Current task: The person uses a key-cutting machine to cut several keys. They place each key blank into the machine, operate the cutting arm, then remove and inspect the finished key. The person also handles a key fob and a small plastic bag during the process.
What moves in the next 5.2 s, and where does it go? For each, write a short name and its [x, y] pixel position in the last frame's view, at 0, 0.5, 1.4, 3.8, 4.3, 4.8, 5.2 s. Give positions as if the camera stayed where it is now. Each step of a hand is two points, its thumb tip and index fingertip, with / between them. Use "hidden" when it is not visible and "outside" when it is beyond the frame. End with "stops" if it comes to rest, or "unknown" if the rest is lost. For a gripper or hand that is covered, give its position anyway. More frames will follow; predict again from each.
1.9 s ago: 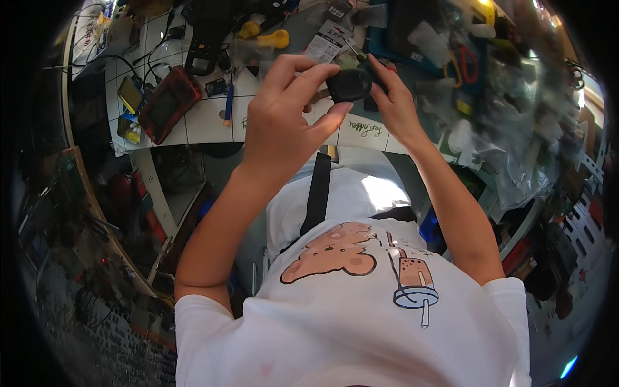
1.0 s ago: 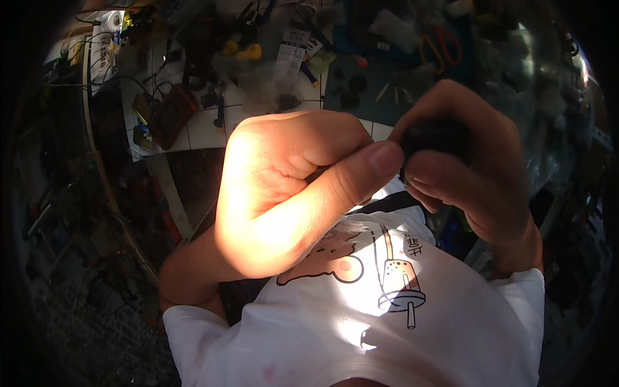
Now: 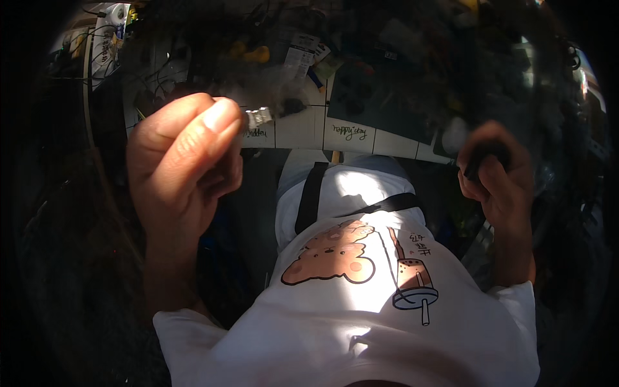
black key fob: [486, 158] [405, 151] [331, 115] hidden hidden hidden hidden
silver key blade: [257, 117] [362, 158] [257, 135] [251, 178] [188, 220] [206, 311] [227, 334]
silver key blade: hidden hidden hidden hidden [271, 168] [201, 320] hidden
left hand: [220, 105]/[218, 164] [340, 151]/[326, 186] [240, 138]/[245, 156] [245, 186]/[254, 192] [190, 225]/[200, 222] [209, 312]/[209, 311] [229, 336]/[228, 333]
right hand: [487, 156]/[460, 152] [420, 138]/[374, 139] [322, 118]/[322, 111] [386, 95]/[397, 93] [278, 167]/[271, 167] [216, 318]/[213, 324] [221, 331]/[219, 330]

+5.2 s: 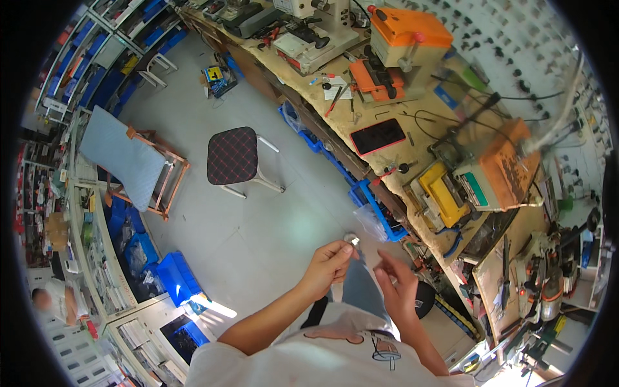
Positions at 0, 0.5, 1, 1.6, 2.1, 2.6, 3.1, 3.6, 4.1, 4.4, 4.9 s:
silver key blade: [353, 241] [312, 129] [295, 70] [252, 65] [286, 38] [287, 39] [283, 36] [282, 44] [257, 43] [243, 37] [235, 7]
stool with black quilted seat: [232, 156] [232, 156] [232, 156] [232, 156] [232, 156] [247, 151] [271, 135] [271, 120] stops
left hand: [349, 245]/[355, 257] [311, 129]/[319, 143] [290, 70]/[290, 81] [246, 67]/[247, 74] [256, 83]/[251, 91] [252, 145]/[257, 145] [268, 136]/[274, 136] [266, 58]/[272, 59] [249, 50]/[251, 52] [237, 41]/[238, 43] [231, 11]/[232, 16]
right hand: [377, 269]/[379, 255] [318, 126]/[318, 128] [297, 65]/[296, 69] [251, 65]/[251, 67] [285, 35]/[287, 39] [284, 38]/[290, 40] [278, 36]/[286, 37] [277, 44]/[286, 43] [252, 46]/[257, 44] [240, 37]/[244, 34] [245, 19]/[250, 14]

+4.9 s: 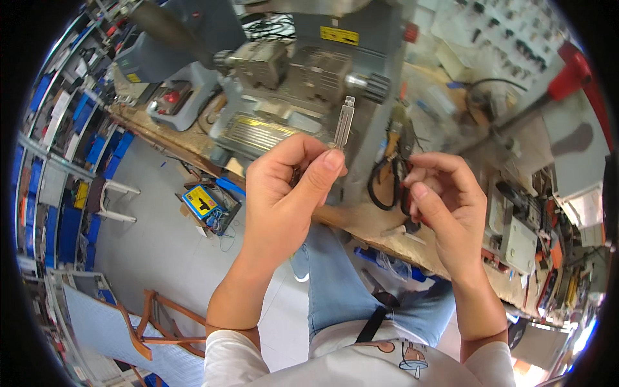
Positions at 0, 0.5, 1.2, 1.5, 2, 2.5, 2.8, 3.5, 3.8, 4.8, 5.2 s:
silver key blade: [344, 123] [484, 233] [499, 242] [333, 230] [255, 178] [289, 225] [394, 269] [361, 246] [362, 244] [344, 110] [343, 123]
silver key blade: hidden hidden hidden hidden hidden hidden hidden [433, 235] [440, 247] hidden hidden
stool with black quilted seat: [385, 299] [385, 299] [385, 299] [385, 299] [360, 289] hidden hidden hidden hidden hidden hidden
left hand: [341, 147]/[339, 170] [499, 260]/[489, 268] [509, 269]/[503, 271] [371, 265]/[357, 276] [255, 191]/[259, 198] [277, 227]/[280, 231] [371, 279]/[373, 280] [369, 252]/[367, 255] [370, 249]/[367, 253] [304, 116]/[303, 72] [306, 110]/[321, 62]
right hand: [416, 190]/[415, 158] [493, 265]/[506, 253] [499, 270]/[516, 256] [385, 316]/[382, 304] [343, 294]/[347, 295] [292, 259]/[296, 257] [383, 278]/[369, 256] [433, 251]/[436, 240] [452, 266]/[459, 254] [332, 107]/[322, 83] [348, 110]/[345, 78]

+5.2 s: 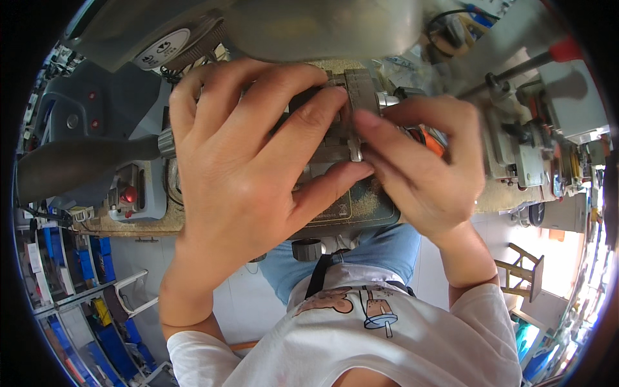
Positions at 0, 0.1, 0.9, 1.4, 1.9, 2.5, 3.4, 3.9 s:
silver key blade: [353, 138] [350, 139] [353, 165] [349, 163] [344, 164] [343, 155] [343, 132] [343, 132]
key-cutting machine carriage with clamps and black handle: [295, 106] [295, 106] [295, 106] [295, 106] [295, 106] [295, 106] [281, 122] [286, 99]
left hand: [333, 166]/[327, 97] [325, 164]/[326, 101] [333, 168]/[348, 135] [332, 171]/[347, 130] [330, 169]/[346, 127] [323, 167]/[335, 128] unknown
right hand: [379, 143]/[374, 113] [407, 132]/[413, 91] [407, 131]/[413, 92] [413, 134]/[410, 103] [419, 103]/[403, 80] [395, 121]/[391, 87] [420, 32]/[400, 34] outside

